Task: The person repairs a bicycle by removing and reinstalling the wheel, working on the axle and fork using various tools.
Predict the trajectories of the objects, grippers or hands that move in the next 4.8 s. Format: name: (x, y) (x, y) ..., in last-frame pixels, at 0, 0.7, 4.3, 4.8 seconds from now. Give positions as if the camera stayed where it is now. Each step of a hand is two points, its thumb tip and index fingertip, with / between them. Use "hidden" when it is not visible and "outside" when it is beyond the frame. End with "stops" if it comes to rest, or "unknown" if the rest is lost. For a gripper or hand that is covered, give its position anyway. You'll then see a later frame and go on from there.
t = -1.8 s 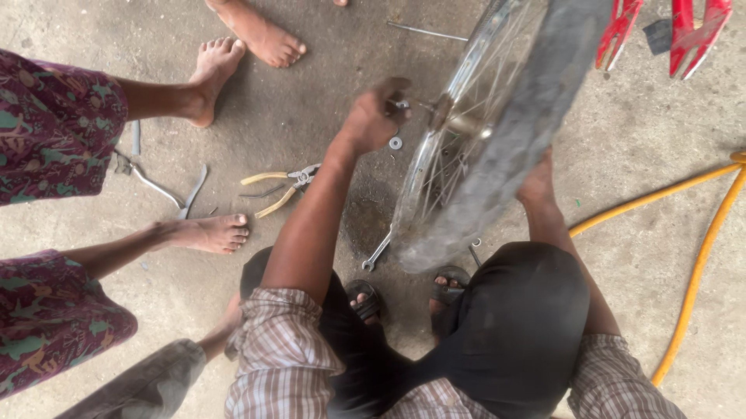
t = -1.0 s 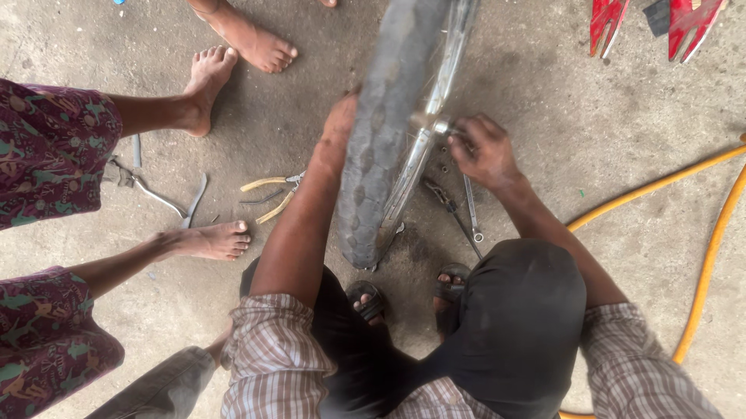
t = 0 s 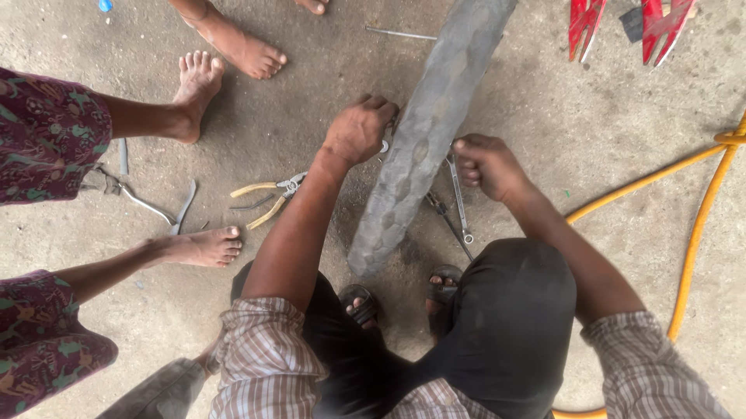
spoked bicycle wheel with grey tire: (429, 130) (435, 126) (343, 123) (356, 128)
yellow-handled pliers: (273, 196) (273, 196) (328, 153) (337, 147)
left hand: (380, 123)/(392, 115) (385, 120)/(392, 115) (335, 154)/(333, 148) (341, 152)/(343, 155)
right hand: (457, 146)/(458, 149) (469, 138)/(464, 135) (468, 175)/(472, 173) (445, 212)/(451, 207)

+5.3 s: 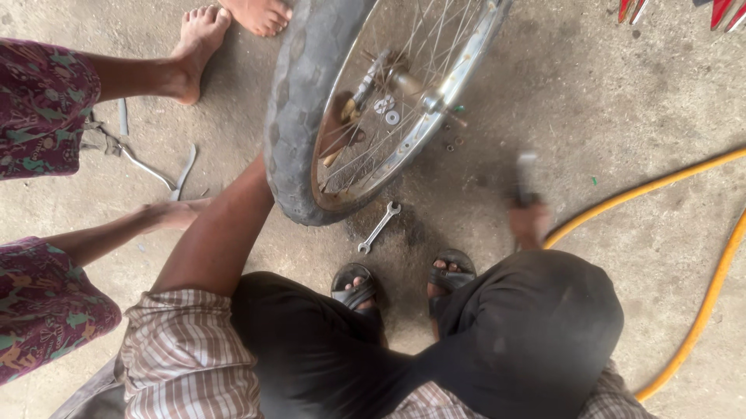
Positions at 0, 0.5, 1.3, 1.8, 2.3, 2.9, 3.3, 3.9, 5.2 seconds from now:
spoked bicycle wheel with grey tire: (379, 84) (387, 82) (383, 90) (385, 84) (390, 88) (395, 87) (386, 88) stops
long silver ring wrench: (526, 192) (504, 160) (534, 160) (435, 158) (421, 160) (421, 163) (481, 156) (490, 105) (422, 175)
left hand: (357, 118)/(361, 111) (358, 109)/(364, 113) (361, 121)/(359, 117) (359, 126)/(354, 120) (363, 125)/(359, 114) (366, 131)/(361, 119) (359, 129)/(356, 118) (357, 127)/(356, 117) (358, 115)/(363, 109)
right hand: (513, 193)/(520, 192) (508, 165)/(502, 147) (537, 153)/(522, 144) (470, 154)/(467, 152) (437, 138)/(435, 142) (431, 141)/(431, 147) (483, 149)/(473, 150) (464, 118)/(459, 111) (440, 149)/(431, 149)

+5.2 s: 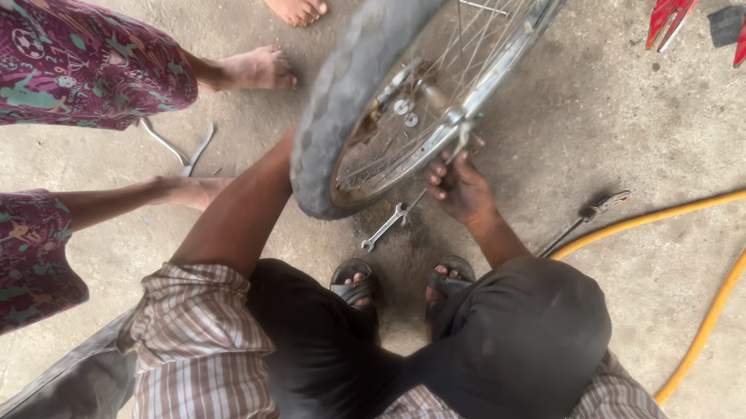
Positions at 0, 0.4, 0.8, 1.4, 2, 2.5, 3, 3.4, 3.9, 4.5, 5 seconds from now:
spoked bicycle wheel with grey tire: (414, 87) (421, 88) (425, 86) (430, 84) (430, 89) (436, 91) (438, 88) (452, 94) (443, 98) (434, 85) (437, 93)
long silver ring wrench: (438, 175) (571, 87) (489, 148) (566, 84) (548, 131) (488, 166) (446, 180) (501, 160) (565, 103) (539, 133) (455, 175)
left hand: (384, 107)/(388, 102) (386, 109)/(393, 105) (396, 97)/(405, 95) (392, 94)/(403, 94) (379, 103)/(393, 105) (390, 94)/(406, 97) (389, 93)/(406, 96) (384, 103)/(402, 109) (386, 99)/(406, 105) (380, 80)/(404, 85) (382, 80)/(407, 87)
right hand: (459, 152)/(450, 151) (495, 129)/(504, 120) (482, 141)/(472, 130) (512, 121)/(519, 114) (497, 138)/(500, 133) (495, 140)/(489, 140) (476, 152)/(461, 157) (492, 155)/(490, 147) (500, 140)/(503, 126) (499, 134)/(503, 123) (475, 150)/(466, 155)

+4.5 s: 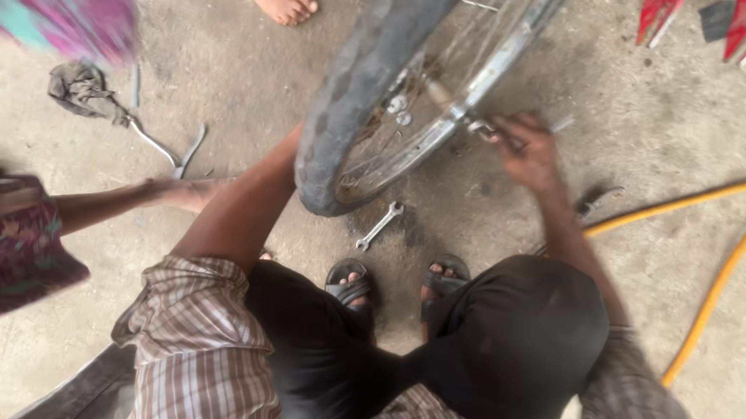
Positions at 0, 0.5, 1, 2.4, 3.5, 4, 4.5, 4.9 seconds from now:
spoked bicycle wheel with grey tire: (420, 86) (422, 93) (440, 93) (412, 91) (448, 96) (445, 95) (446, 101) (448, 102)
long silver ring wrench: (522, 130) (443, 174) (497, 166) (472, 167) (463, 180) (446, 179) (466, 169) (482, 158)
left hand: (366, 82)/(390, 87) (368, 82)/(393, 89) (371, 89)/(399, 98) (358, 78)/(382, 88) (366, 104)/(382, 112) (367, 99)/(388, 110) (336, 90)/(381, 86) (344, 110)/(386, 93)
right hand: (485, 133)/(488, 122) (462, 149)/(453, 154) (494, 147)/(495, 149) (483, 154)/(458, 172) (478, 158)/(457, 166) (479, 149)/(455, 166) (473, 155)/(461, 166) (475, 149)/(468, 144)

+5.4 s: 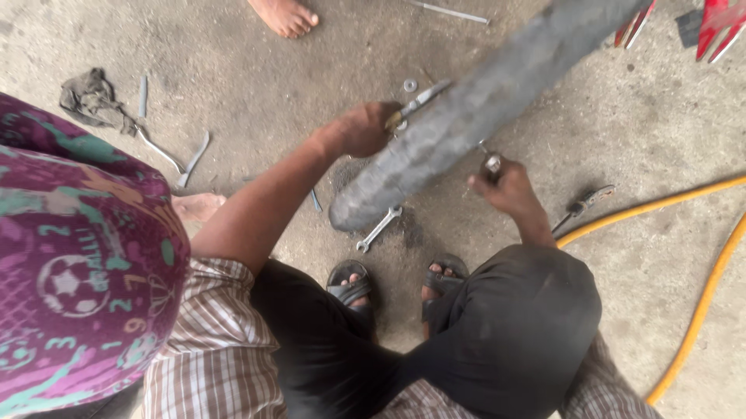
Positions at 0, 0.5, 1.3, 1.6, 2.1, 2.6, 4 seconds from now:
spoked bicycle wheel with grey tire: (472, 116) (517, 136) (458, 125) (475, 120) (473, 123) (478, 122) (456, 108)
yellow-handled pliers: (402, 114) (333, 149) hidden hidden (303, 164) stops
long silver ring wrench: (492, 166) (487, 184) (479, 212) stops
left hand: (388, 129)/(406, 116) (335, 143)/(338, 138) (382, 107)/(390, 111) (368, 139)/(366, 67) (309, 217)/(241, 159) (242, 201)/(123, 155) (403, 87)/(402, 95)
right hand: (470, 177)/(483, 173) (483, 181)/(493, 167) (482, 146)/(481, 150) (492, 146)/(485, 138) (482, 145)/(477, 139) (484, 146)/(480, 139) (500, 125)/(492, 141)

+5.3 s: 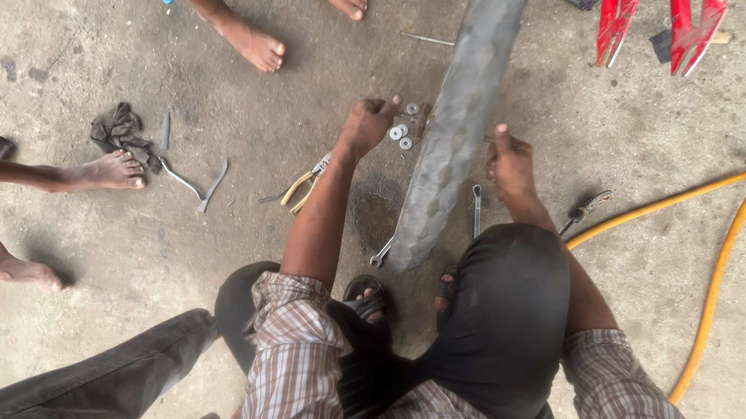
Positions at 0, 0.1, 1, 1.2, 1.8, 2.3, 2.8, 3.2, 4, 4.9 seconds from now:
spoked bicycle wheel with grey tire: (457, 128) (462, 128) (432, 122) (434, 126) (471, 130) (509, 115) (514, 60) (529, 54) (544, 86) (496, 115)
small stack of silver washers: (397, 132) (397, 132) (397, 132) (397, 132) (397, 132) (395, 128) (402, 113) outside outside outside
left hand: (396, 101)/(392, 118) (401, 106)/(397, 117) (383, 99)/(387, 118) (392, 105)/(396, 112) (405, 106)/(407, 105) (393, 127)/(395, 116) (407, 121)/(402, 117) (533, 28)/(534, 9) (405, 106)/(406, 107) (445, 130)/(442, 111)
right hand: (497, 128)/(489, 150) (495, 132)/(489, 147) (491, 129)/(484, 150) (486, 134)/(483, 142) (566, 94)/(560, 71) (576, 44)/(595, 15) outside (560, 9)/outside (615, 25)/(621, 14) (613, 14)/(615, 8)

